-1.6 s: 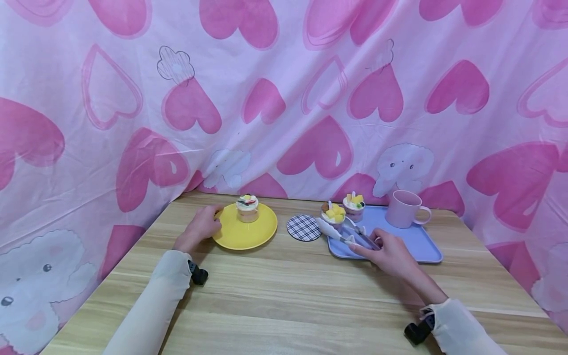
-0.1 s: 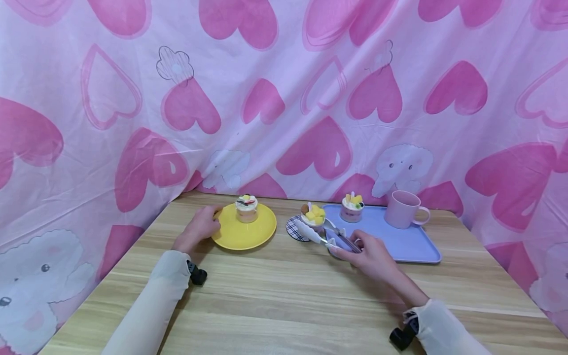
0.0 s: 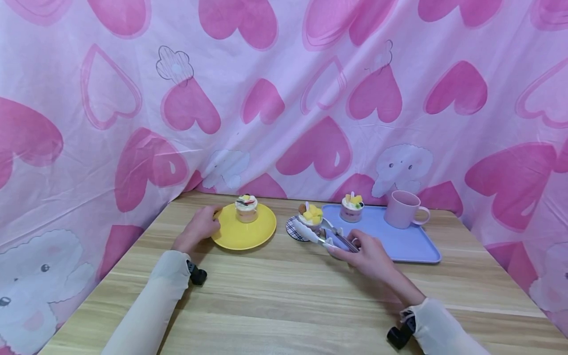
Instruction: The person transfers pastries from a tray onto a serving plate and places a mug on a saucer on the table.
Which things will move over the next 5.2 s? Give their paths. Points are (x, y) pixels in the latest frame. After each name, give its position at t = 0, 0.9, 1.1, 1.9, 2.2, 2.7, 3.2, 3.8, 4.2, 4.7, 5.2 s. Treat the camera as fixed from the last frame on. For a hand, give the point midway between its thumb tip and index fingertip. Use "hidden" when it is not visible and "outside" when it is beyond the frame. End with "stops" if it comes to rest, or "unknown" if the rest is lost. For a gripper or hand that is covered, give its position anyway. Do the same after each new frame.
metal tongs with white tips: (329, 238) (314, 236) (311, 236) (301, 238) (299, 239) (293, 239) (287, 237) (276, 238) (269, 239) (264, 240) (259, 240)
cupcake with yellow fruit and a brown biscuit: (311, 218) (296, 215) (293, 215) (283, 219) (280, 220) (273, 221) (269, 219) (257, 222) (250, 224) (246, 225) (240, 224)
right hand: (339, 249) (323, 248) (320, 248) (309, 247) (307, 249) (302, 248) (297, 248) (285, 249) (278, 250) (273, 251) (266, 251)

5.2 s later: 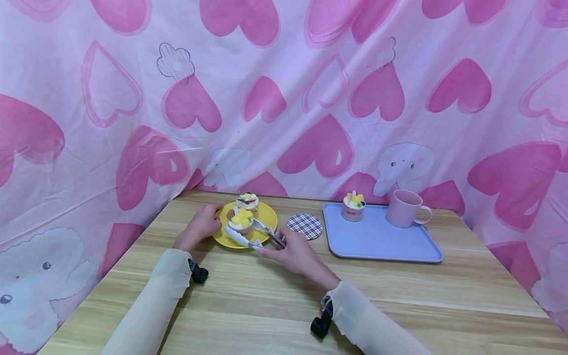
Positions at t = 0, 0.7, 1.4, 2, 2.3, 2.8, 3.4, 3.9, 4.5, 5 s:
metal tongs with white tips: (260, 239) (254, 237) (254, 238) (260, 241) (264, 243) (269, 244) (282, 241) (305, 234) (322, 228) (340, 220)
right hand: (267, 250) (261, 247) (262, 249) (267, 254) (273, 256) (277, 256) (290, 253) (311, 246) (329, 239) (347, 229)

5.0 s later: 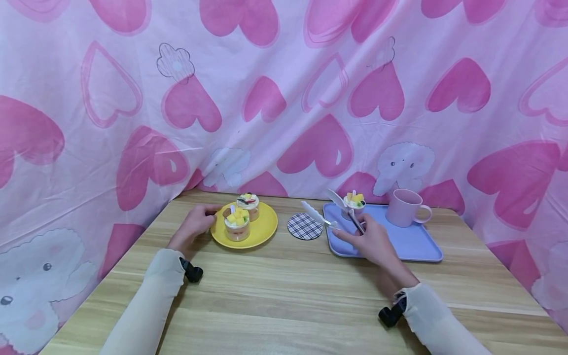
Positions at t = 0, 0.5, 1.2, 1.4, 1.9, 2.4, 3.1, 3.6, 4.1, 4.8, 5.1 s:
metal tongs with white tips: (341, 220) (351, 216) (363, 213) (366, 215) (367, 217) (367, 219) (366, 222) (366, 222) (366, 222) (360, 223) (355, 222)
cupcake with yellow fruit and a dark berry: (354, 205) (354, 205) (354, 205) (354, 205) (354, 205) (354, 205) (354, 205) (355, 205) (353, 204) (345, 204) (341, 205)
right hand: (347, 229) (357, 225) (369, 222) (372, 221) (373, 226) (373, 230) (373, 234) (373, 233) (372, 232) (365, 232) (362, 233)

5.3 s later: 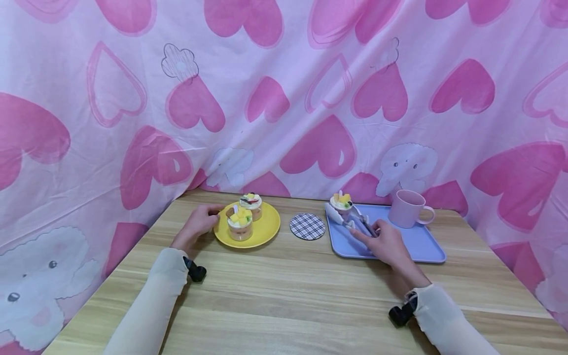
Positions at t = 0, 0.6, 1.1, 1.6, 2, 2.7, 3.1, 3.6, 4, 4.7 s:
metal tongs with white tips: (357, 223) (351, 225) (345, 226) (335, 229) (327, 231) (318, 234) (312, 236) (305, 238) (300, 239) (293, 236)
cupcake with yellow fruit and a dark berry: (341, 205) (335, 207) (327, 208) (317, 209) (308, 210) (298, 213) (293, 215) (286, 218) (280, 220) (274, 217)
right hand: (363, 233) (357, 235) (350, 237) (341, 238) (333, 241) (323, 244) (319, 245) (313, 248) (309, 249) (302, 247)

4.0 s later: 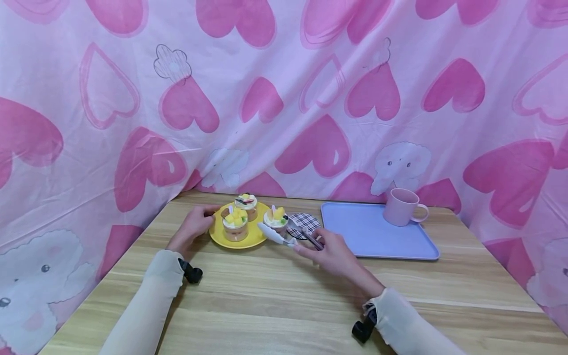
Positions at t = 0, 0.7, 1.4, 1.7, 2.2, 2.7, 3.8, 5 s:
metal tongs with white tips: (295, 239) (288, 235) (280, 233) (277, 232) (276, 233) (286, 236) (306, 239) (330, 241)
cupcake with yellow fruit and a dark berry: (275, 220) (269, 217) (259, 217) (257, 217) (255, 218) stops
right hand: (304, 248) (297, 246) (288, 244) (284, 242) (283, 242) (294, 247) (310, 251) (337, 249)

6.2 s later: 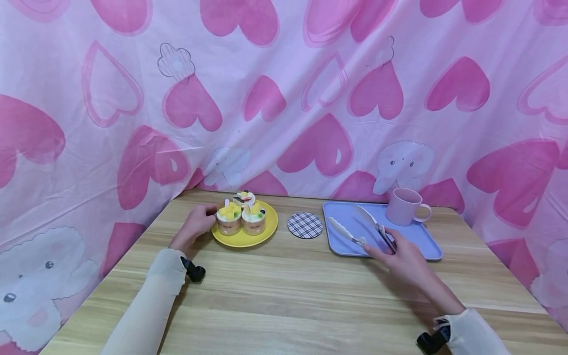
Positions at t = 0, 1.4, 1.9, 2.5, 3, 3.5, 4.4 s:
metal tongs with white tips: (371, 236) (407, 245) (410, 250) (417, 259) stops
left hand: (216, 214) (216, 213) (216, 214) (216, 214) (214, 213) (215, 200) (269, 197)
right hand: (378, 238) (419, 249) (422, 257) (422, 259) (425, 259) (429, 234) (426, 205)

